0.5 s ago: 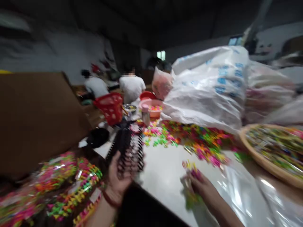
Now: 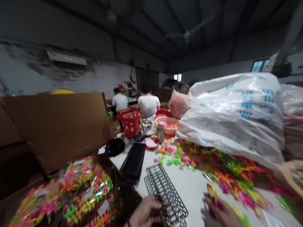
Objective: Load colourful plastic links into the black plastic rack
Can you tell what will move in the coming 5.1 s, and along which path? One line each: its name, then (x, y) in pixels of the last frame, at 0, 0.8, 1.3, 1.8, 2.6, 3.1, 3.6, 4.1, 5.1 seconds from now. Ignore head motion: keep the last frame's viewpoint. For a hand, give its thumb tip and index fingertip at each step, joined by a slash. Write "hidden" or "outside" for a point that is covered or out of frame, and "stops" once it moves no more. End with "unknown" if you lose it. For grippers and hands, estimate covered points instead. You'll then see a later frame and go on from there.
black plastic rack: (166, 195) (174, 198) (175, 192) (174, 191) (175, 189) (176, 191) (168, 183) stops
bunch of yellow and pink links: (207, 202) (194, 199) (183, 197) (162, 183) (162, 188) (159, 192) (151, 185) stops
bunch of orange and pink links: hidden hidden hidden hidden hidden hidden (219, 183) (219, 188) (165, 181)
left hand: (162, 203)/(164, 195) (168, 209)/(163, 200) (172, 215)/(164, 193) (168, 215)/(155, 189) (165, 215)/(154, 187) (168, 212)/(153, 186) (162, 202)/(147, 183) (160, 193)/(157, 175) (151, 187)/(152, 173)

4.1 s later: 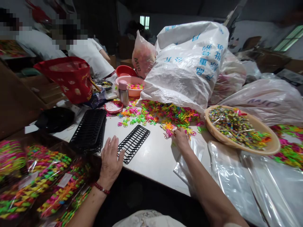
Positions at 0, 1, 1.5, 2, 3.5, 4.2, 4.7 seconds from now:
bunch of orange and pink links: (170, 132) (129, 140) (120, 145) (118, 146) (120, 149) stops
bunch of green, pink and yellow links: hidden hidden hidden hidden (185, 136) (162, 132) (133, 143)
left hand: (124, 152)/(118, 139) (113, 150)/(114, 138) (114, 150)/(112, 139) (114, 149)/(111, 139) (123, 153)/(123, 141) (120, 153)/(121, 143) (119, 152)/(119, 140)
right hand: (173, 134)/(172, 135) (121, 146)/(124, 145) (117, 150)/(118, 149) (119, 149)/(117, 150) (186, 135)/(186, 134) (163, 137)/(164, 129) (138, 149)/(143, 133)

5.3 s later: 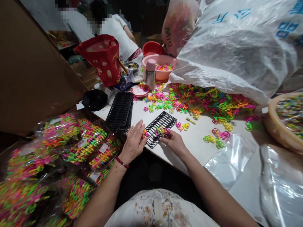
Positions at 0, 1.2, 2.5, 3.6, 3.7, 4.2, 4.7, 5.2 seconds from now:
bunch of green, pink and yellow links: (162, 132) (148, 127) (144, 126) stops
orange plastic link: hidden hidden hidden (188, 125) (188, 125) (191, 123) (199, 124) (199, 157)
small beaded sticks: (191, 121) (191, 121) hidden (204, 120) (205, 121) (207, 151) (224, 153) (207, 151)
left hand: (146, 138)/(147, 125) (146, 136)/(147, 121) (150, 135)/(153, 123) (165, 143)/(168, 139) (168, 143)/(170, 139) (197, 127)/(191, 125) (201, 123)/(198, 122) (193, 144)/(193, 149)
right hand: (160, 138)/(162, 132) (148, 130)/(147, 130) (193, 122)/(189, 121) (201, 121)/(201, 122) (201, 122)/(202, 123) (203, 149)/(200, 152) (219, 148)/(214, 149) (205, 152)/(196, 145)

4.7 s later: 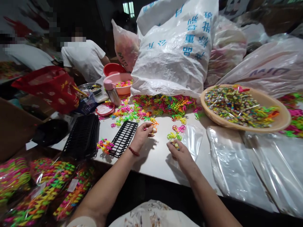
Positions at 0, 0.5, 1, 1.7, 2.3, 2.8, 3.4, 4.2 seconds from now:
orange plastic link: (153, 127) (151, 157) (145, 159) (149, 158) (155, 145) stops
pink and yellow plastic link: (147, 132) (147, 132) (147, 132) (147, 132) (147, 131) (150, 138) (154, 149) (155, 151)
small beaded sticks: (175, 145) (161, 151) (159, 159) (159, 160) (162, 147) (159, 148) hidden hidden
left hand: (153, 126)/(154, 126) (148, 147)/(151, 150) (147, 148)/(146, 153) (150, 149)/(150, 152) (147, 132)/(145, 132) unknown
right hand: (167, 143)/(168, 145) (156, 150)/(153, 147) (155, 155)/(154, 155) (154, 157)/(154, 161) (164, 149)/(163, 144) (160, 149)/(158, 146) (155, 151)/(156, 152) (155, 153)/(156, 159)

